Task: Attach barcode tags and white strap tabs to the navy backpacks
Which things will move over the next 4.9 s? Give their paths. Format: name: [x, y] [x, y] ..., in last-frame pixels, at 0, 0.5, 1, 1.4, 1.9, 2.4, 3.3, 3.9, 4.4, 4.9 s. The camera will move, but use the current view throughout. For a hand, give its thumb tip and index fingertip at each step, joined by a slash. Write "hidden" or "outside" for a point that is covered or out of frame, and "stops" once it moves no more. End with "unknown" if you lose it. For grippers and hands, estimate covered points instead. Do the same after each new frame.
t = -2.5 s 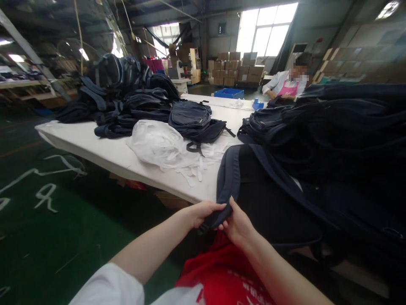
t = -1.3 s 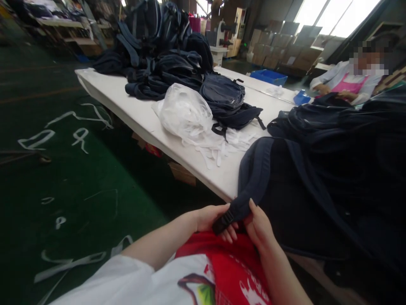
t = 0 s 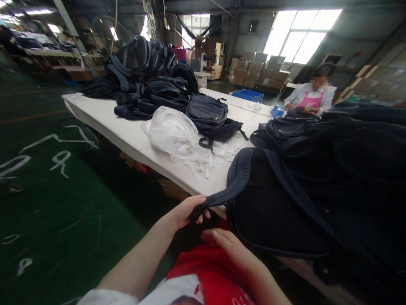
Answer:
navy backpack: [276, 203] [278, 207] [278, 206] [272, 206] [276, 206] [278, 208] [274, 205] [267, 199] [262, 194] [267, 201]
white strap tab: hidden hidden hidden hidden hidden hidden hidden [196, 174] [209, 169] [246, 212]
left hand: [206, 198]/[212, 205] [197, 171]/[198, 175] [214, 184]/[216, 190] [225, 184]/[236, 214] [240, 179]/[247, 193] [234, 184]/[234, 193] [238, 202]/[241, 209] unknown
right hand: [213, 233]/[202, 235] [211, 206]/[190, 220] [234, 173]/[229, 182] [246, 167]/[240, 177] [227, 203]/[229, 218] [204, 235]/[207, 243] [240, 201]/[242, 215] [197, 175]/[198, 174] [210, 170]/[212, 176] [250, 202]/[252, 208]

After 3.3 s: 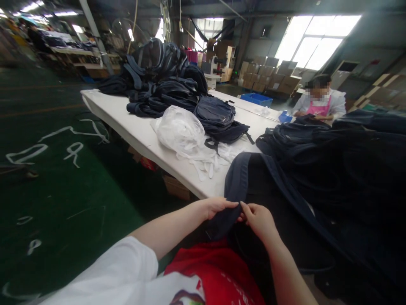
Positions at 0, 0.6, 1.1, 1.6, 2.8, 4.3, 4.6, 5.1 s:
navy backpack: [276, 210] [269, 203] [264, 198] [269, 205] [279, 212] [274, 210] [273, 209] [264, 195]
white strap tab: hidden [200, 173] [213, 169] [248, 214] [253, 205] [232, 205] [236, 202] [244, 209]
right hand: [242, 203]/[243, 217] [201, 174]/[202, 173] [214, 170]/[216, 176] [252, 204]/[253, 211] [249, 207]/[250, 209] [244, 204]/[243, 207] [245, 206]/[244, 208] [250, 207]/[245, 201]

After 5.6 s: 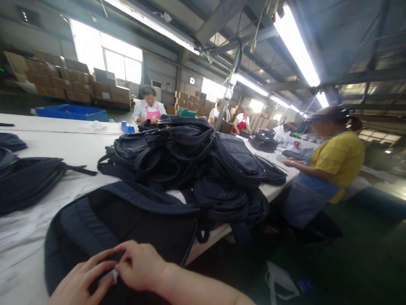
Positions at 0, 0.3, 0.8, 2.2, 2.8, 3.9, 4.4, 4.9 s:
navy backpack: [124, 233] [129, 238] [136, 240] [122, 230] [121, 238] [134, 249] [142, 247] [131, 252]
white strap tab: [114, 275] [105, 276] outside [113, 272] [118, 268] outside hidden hidden
right hand: [115, 272]/[112, 252] [129, 261]/[123, 250] [125, 263]/[129, 266] [131, 262]/[131, 259] [142, 249]/[140, 250] [147, 244]/[151, 249] [191, 233]/[197, 218] [176, 253]/[183, 244]

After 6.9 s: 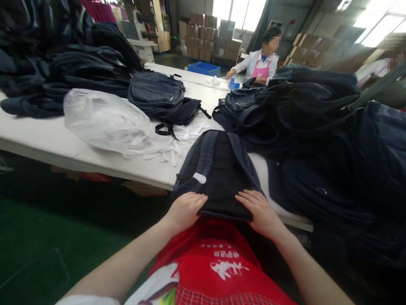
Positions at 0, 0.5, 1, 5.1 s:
navy backpack: [221, 176] [219, 170] [219, 175] [225, 155]
left hand: [198, 211]/[207, 198] [207, 190]/[204, 186] [206, 211]/[213, 197] unknown
right hand: [249, 216]/[235, 198] [239, 194]/[237, 189] [244, 209]/[234, 194] [257, 213]/[257, 200]

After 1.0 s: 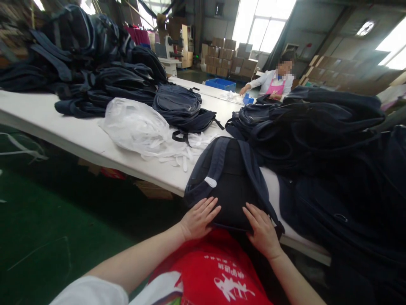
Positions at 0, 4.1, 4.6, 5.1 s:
navy backpack: [230, 185] [237, 165] [236, 170] [234, 174]
right hand: [252, 224]/[243, 207] [268, 230]/[268, 216] outside outside

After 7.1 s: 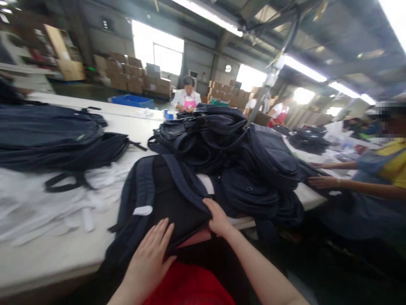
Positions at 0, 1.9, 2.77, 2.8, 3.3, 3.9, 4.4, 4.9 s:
navy backpack: [164, 205] [160, 205] [161, 205] [159, 205] [160, 196] [164, 205] [153, 211] [152, 210]
left hand: [168, 256]/[172, 228] [161, 251]/[176, 226] [144, 256]/[167, 232] [142, 257]/[166, 232] unknown
right hand: [211, 221]/[203, 202] [210, 215]/[209, 210] [229, 206]/[225, 217] [230, 208]/[226, 218] [250, 234]/[242, 231] [257, 218]/[254, 220] [241, 230]/[238, 236] [215, 246]/[204, 251]

